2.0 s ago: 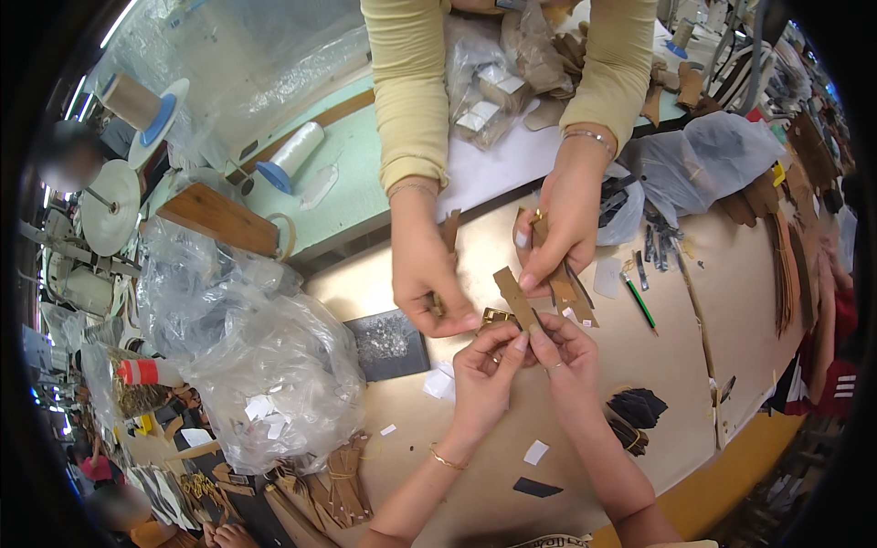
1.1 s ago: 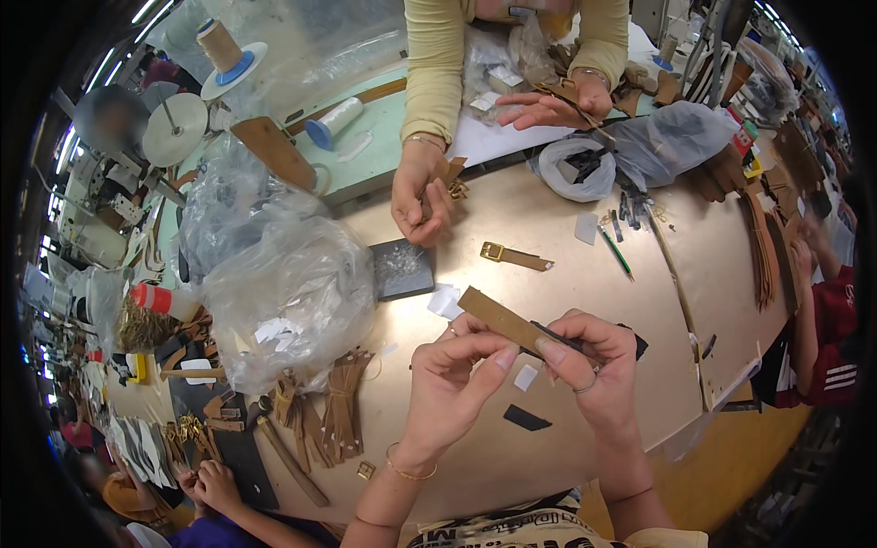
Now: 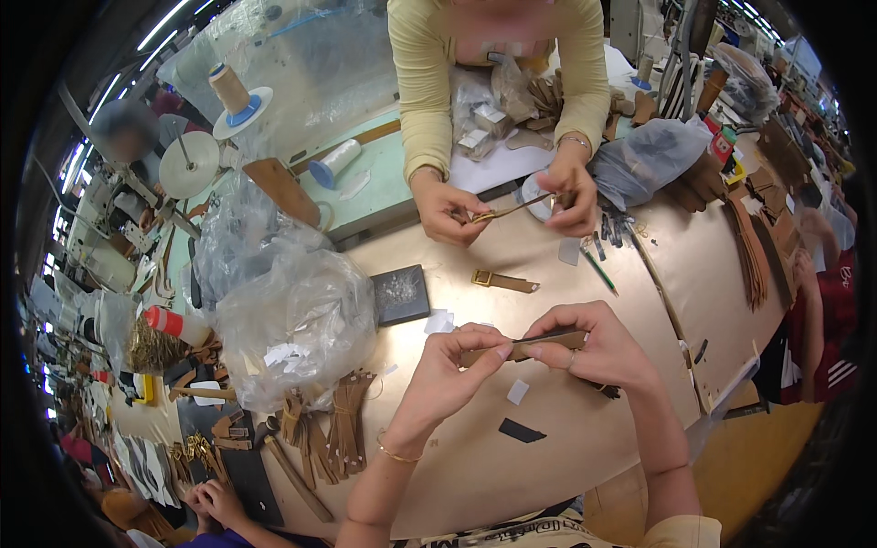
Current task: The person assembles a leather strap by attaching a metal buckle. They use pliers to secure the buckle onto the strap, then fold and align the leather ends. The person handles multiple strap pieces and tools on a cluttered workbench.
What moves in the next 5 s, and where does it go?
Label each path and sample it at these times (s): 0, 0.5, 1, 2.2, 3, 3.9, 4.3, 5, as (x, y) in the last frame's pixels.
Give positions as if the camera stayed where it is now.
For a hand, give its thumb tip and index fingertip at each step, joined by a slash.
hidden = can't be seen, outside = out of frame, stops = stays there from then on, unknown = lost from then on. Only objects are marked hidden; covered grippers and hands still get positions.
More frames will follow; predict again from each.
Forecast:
brown leather strip with black backing: (528, 347) (527, 312) (511, 306) (508, 321) (509, 333) stops
left hand: (506, 352)/(511, 347) (502, 317)/(509, 316) (487, 311)/(494, 311) (492, 328)/(494, 328) (493, 340)/(494, 334) (493, 332)/(493, 335) (493, 331)/(493, 335) (491, 342)/(492, 335)
right hand: (534, 354)/(528, 332) (526, 310)/(550, 274) (525, 320)/(549, 289) (520, 335)/(550, 299) (520, 359)/(553, 321) stops

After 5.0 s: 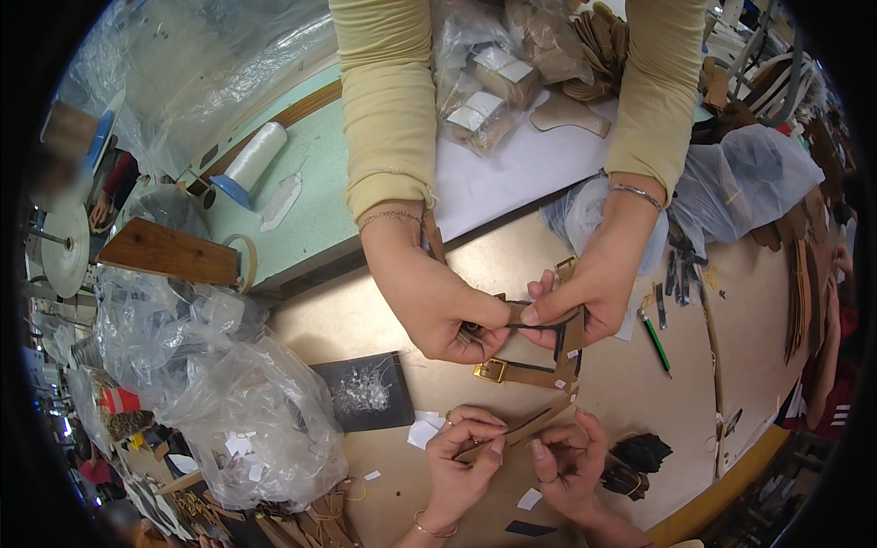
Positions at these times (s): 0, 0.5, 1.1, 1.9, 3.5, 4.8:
brown leather strip with black backing: (521, 432) (523, 414) (538, 396) (536, 403) (499, 497) (508, 469)
left hand: (500, 441)/(502, 433) (505, 424)/(506, 420) (520, 405)/(520, 401) (523, 409)/(523, 405) (464, 508)/(479, 498) (488, 471)/(491, 463)
right hand: (532, 451)/(576, 410) (527, 486)/(551, 461) (539, 363)/(545, 305) (539, 369)/(541, 303) unknown

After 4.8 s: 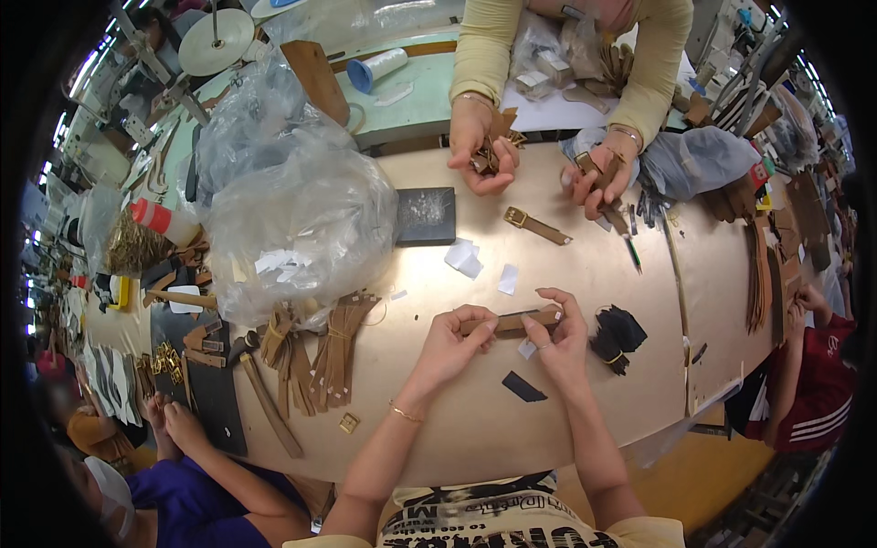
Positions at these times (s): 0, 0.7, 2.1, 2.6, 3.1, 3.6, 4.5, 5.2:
brown leather strip with black backing: (511, 323) (502, 328) (480, 331) (481, 332) (479, 332) (478, 332) (489, 320) (482, 322)
left hand: (494, 323)/(496, 322) (489, 328)/(490, 327) (520, 369)/(507, 323) (520, 369)/(508, 324) (519, 368)/(507, 325) (516, 368)/(503, 324) (511, 357)/(506, 332) (273, 307)/(267, 288)
right hand: (524, 320)/(537, 291) (518, 322)/(526, 311) (518, 262)/(542, 226) (522, 261)/(538, 238) (523, 260)/(539, 240) (522, 259)/(542, 235) (542, 278)/(543, 273) (550, 327)/(552, 321)

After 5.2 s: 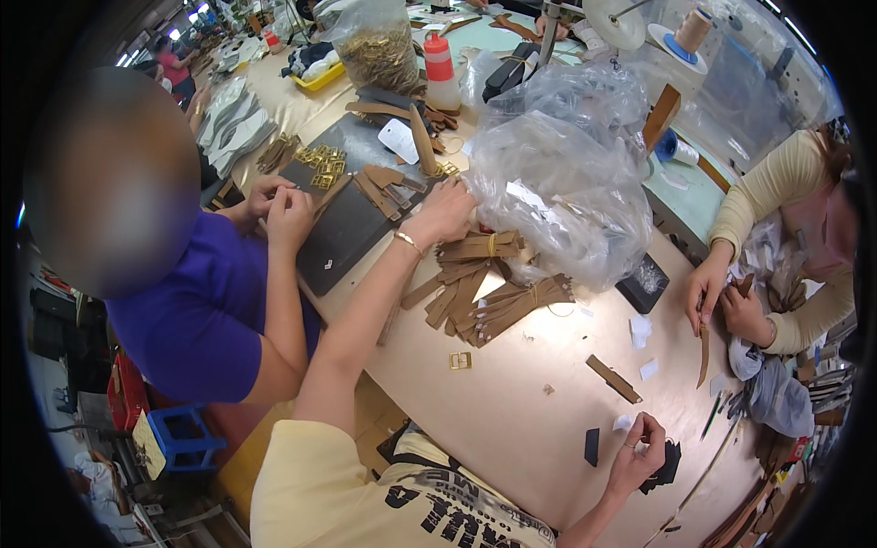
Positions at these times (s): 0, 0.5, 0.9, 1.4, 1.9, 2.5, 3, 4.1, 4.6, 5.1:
brown leather strap with gold buckle: (704, 351) (704, 351) (704, 351) (704, 351) (704, 351) (704, 351) (704, 351) (676, 376) (646, 430) (613, 426)
red thread snips: hidden (470, 186) (488, 256) (529, 353) (554, 418) (624, 402) (652, 415) (683, 412) (612, 489) (601, 475)
left hand: (466, 221)/(474, 204) (464, 199)/(467, 177) (470, 272)/(495, 211) (589, 429)/(640, 410) unknown
right hand: (641, 420)/(643, 418) (638, 428)/(641, 426) (607, 425)/(645, 404) (575, 413)/(610, 387) (549, 427)/(569, 421) (617, 396)/(624, 394) (644, 395)/(633, 401) (662, 388)/(671, 387) (620, 450)/(632, 438) (587, 448)/(604, 431)

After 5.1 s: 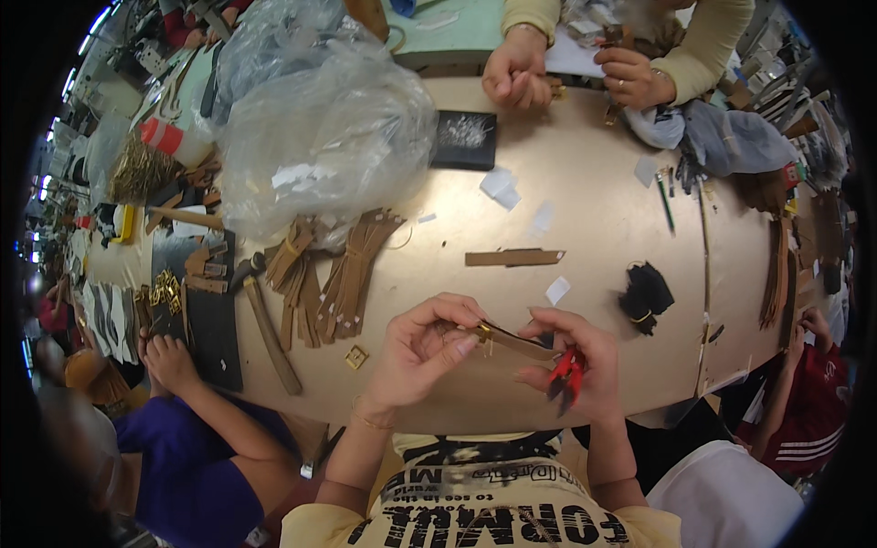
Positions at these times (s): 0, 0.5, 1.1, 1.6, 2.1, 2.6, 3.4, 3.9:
brown leather strap with gold buckle: (514, 338) (488, 335) (497, 314) (503, 340) (502, 323) (481, 329) (449, 328) (487, 326)
red thread snips: (566, 377) (572, 334) (547, 372) (563, 370) (576, 310) (535, 333) (531, 334) (526, 356)
left hand: (469, 345)/(475, 319) (460, 335)/(461, 316) (475, 332)/(475, 324) (503, 362)/(508, 331) (484, 329)/(478, 308) (497, 370)/(501, 348) (466, 342)/(466, 332) (484, 357)/(483, 367)
right hand: (526, 359)/(531, 330) (528, 338)/(520, 344) (531, 336)/(536, 322) (541, 333)/(543, 322) (537, 319)/(522, 314) (514, 348)/(514, 288) (500, 353)/(510, 343) (489, 351)/(507, 369)

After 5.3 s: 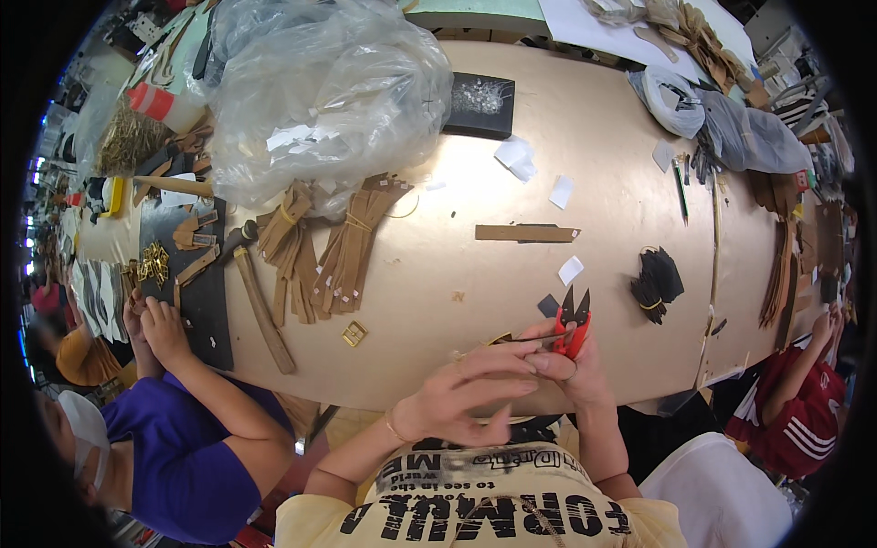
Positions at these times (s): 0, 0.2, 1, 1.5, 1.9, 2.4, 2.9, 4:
brown leather strap with gold buckle: (528, 341) (525, 356) (508, 334) (497, 328) (477, 313) (476, 310) (479, 327) (453, 302)
red thread snips: (571, 325) (573, 327) (571, 326) (553, 336) (517, 321) (517, 320) (527, 339) (512, 319)
left hand: (520, 405)/(530, 378) (511, 377)/(520, 342) (502, 353)/(503, 319) (480, 336)/(480, 329) (459, 327)/(464, 307) (460, 324)/(458, 314) (480, 351)/(470, 327) (444, 311)/(448, 295)
right hand: (528, 359)/(522, 333) (532, 359)/(521, 344) (531, 346)/(524, 325) (509, 358)/(512, 307) (496, 331)/(491, 314) (506, 329)/(501, 306) (494, 347)/(490, 333) (497, 334)/(517, 295)

